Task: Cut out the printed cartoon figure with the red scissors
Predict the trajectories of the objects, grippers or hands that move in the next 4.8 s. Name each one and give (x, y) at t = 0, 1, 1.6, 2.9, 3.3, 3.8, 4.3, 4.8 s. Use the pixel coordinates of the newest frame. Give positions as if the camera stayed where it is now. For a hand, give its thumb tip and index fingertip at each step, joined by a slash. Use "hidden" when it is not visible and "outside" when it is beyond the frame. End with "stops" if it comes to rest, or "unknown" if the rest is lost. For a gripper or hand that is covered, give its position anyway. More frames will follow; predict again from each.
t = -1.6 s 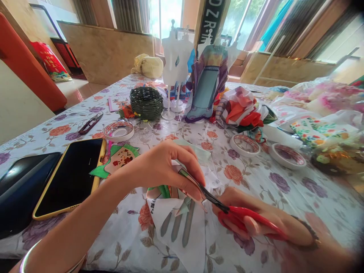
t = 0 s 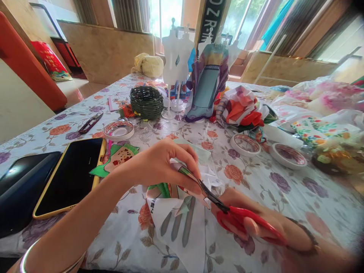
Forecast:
left hand: (201, 193)/(202, 187) (201, 194)/(200, 187) (202, 195)/(200, 189) (201, 200)/(202, 189) (206, 206)/(205, 193) (204, 197)/(203, 189) (206, 196)/(201, 187) (207, 196)/(202, 187)
right hand: (242, 223)/(245, 226) (241, 227)/(243, 225) (244, 231)/(240, 227) (245, 224)/(251, 231) (245, 223)/(251, 236) (240, 222)/(244, 232) (241, 222)/(238, 234) (238, 224)/(232, 232)

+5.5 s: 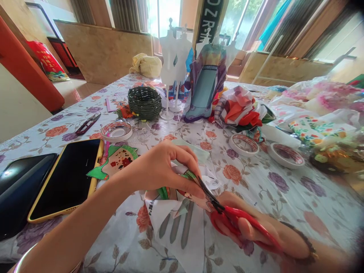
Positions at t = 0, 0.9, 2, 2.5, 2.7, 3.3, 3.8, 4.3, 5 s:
left hand: (205, 197)/(200, 187) (204, 196)/(200, 187) (204, 198)/(199, 187) (198, 197)/(201, 188) (198, 198)/(200, 191) (199, 197)/(200, 189) (197, 204)/(202, 195) (203, 204)/(202, 194) (203, 201)/(201, 193)
right hand: (238, 227)/(230, 233) (227, 228)/(228, 233) (235, 229)/(229, 233) (223, 233)/(238, 235) (224, 234)/(239, 232) (228, 234)/(238, 232) (223, 236)/(241, 235) (234, 227)/(236, 237) (236, 228)/(237, 234)

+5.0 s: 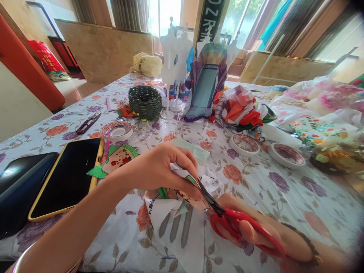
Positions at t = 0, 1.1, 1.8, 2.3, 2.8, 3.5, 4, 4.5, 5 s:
left hand: (203, 200)/(201, 193) (202, 201)/(201, 193) (198, 193)/(200, 187) (203, 199)/(203, 191) (203, 199)/(202, 190) (203, 198)/(202, 192) stops
right hand: (236, 227)/(237, 234) (242, 236)/(239, 237) (239, 232)/(243, 236) (236, 224)/(233, 232) (237, 229)/(237, 236) (239, 229)/(236, 237) (238, 225)/(236, 233) (243, 229)/(230, 239) (241, 227)/(238, 235)

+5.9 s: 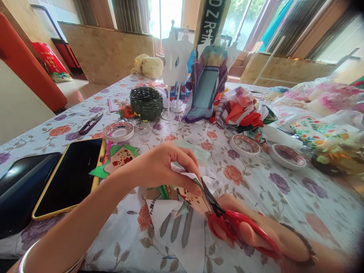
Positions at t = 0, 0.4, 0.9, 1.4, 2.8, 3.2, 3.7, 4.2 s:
red-handled scissors: (226, 216) (227, 215) (227, 217) (227, 216) (227, 215) (227, 208) (226, 207) (226, 203)
left hand: (202, 195)/(202, 189) (202, 196)/(203, 190) (200, 197)/(202, 191) (201, 197)/(203, 191) (200, 186)/(198, 187) (203, 170)/(205, 172) (205, 170)/(207, 174) (207, 167)/(205, 170)
right hand: (243, 232)/(233, 236) (242, 232)/(233, 237) (247, 240)/(231, 239) (242, 233)/(236, 236) (239, 225)/(236, 232) (240, 219)/(234, 237) (241, 217)/(233, 235) (240, 210)/(231, 224)

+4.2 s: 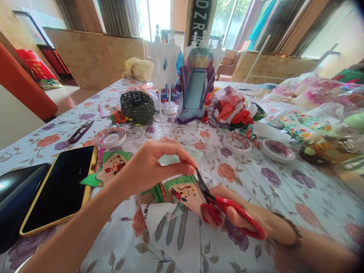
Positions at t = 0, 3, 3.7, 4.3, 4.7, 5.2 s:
left hand: (196, 168)/(195, 172) (196, 174)/(193, 171) (198, 180)/(188, 175) (199, 181)/(191, 178) (199, 183)/(191, 179) (195, 181)/(189, 179)
right hand: (226, 210)/(223, 223) (241, 203)/(239, 229) (231, 209)/(235, 223) (235, 210)/(241, 224) (228, 211)/(237, 225) (228, 207)/(239, 226)

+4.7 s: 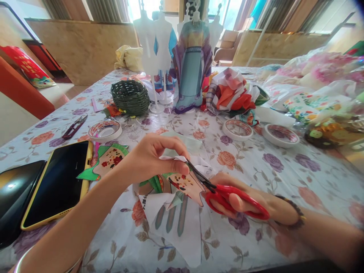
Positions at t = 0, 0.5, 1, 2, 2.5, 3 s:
red-handled scissors: (218, 191) (218, 189) (217, 191) (218, 190) (215, 188) (218, 165)
paper with printed cartoon figure and white margin: (185, 181) (185, 182) (185, 182) (184, 185) (182, 186) (191, 166)
left hand: (195, 171)/(186, 168) (191, 170)/(184, 168) (192, 171)/(185, 168) (191, 172)/(189, 167) (193, 174)/(189, 169) (187, 161)/(184, 148)
right hand: (224, 198)/(236, 212) (225, 194)/(237, 212) (227, 200)/(235, 213) (223, 194)/(238, 212) (230, 187)/(239, 212) (226, 160)/(211, 185)

